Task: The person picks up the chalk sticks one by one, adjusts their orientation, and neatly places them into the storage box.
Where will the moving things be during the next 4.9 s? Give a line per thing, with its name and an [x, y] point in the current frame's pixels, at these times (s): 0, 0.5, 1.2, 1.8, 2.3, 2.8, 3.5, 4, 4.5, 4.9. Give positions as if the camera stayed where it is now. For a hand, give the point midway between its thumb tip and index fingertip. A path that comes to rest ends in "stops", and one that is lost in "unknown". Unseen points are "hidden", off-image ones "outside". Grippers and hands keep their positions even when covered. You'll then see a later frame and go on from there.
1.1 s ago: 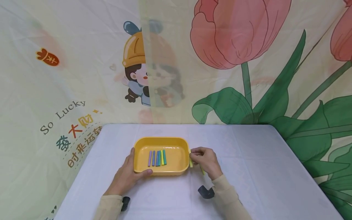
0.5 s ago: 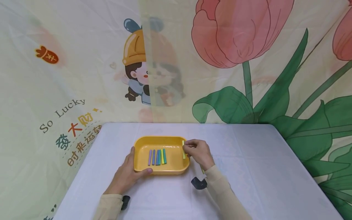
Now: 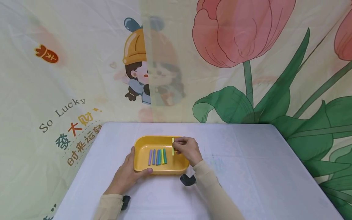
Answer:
yellow chalk stick: [173, 147] [168, 151] [167, 156] stops
right hand: [171, 143] [166, 148] [165, 153] [165, 151] [165, 153] [170, 156] [195, 153] [201, 161] [201, 164] [201, 164]

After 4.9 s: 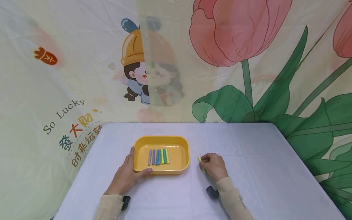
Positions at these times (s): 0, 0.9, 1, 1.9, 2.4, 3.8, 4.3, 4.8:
yellow chalk stick: [202, 165] [202, 163] [201, 162] [190, 153] [186, 151] [169, 148] [169, 154] [169, 155]
right hand: [200, 164] [200, 161] [200, 160] [189, 150] [185, 149] [167, 147] [167, 152] [166, 149]

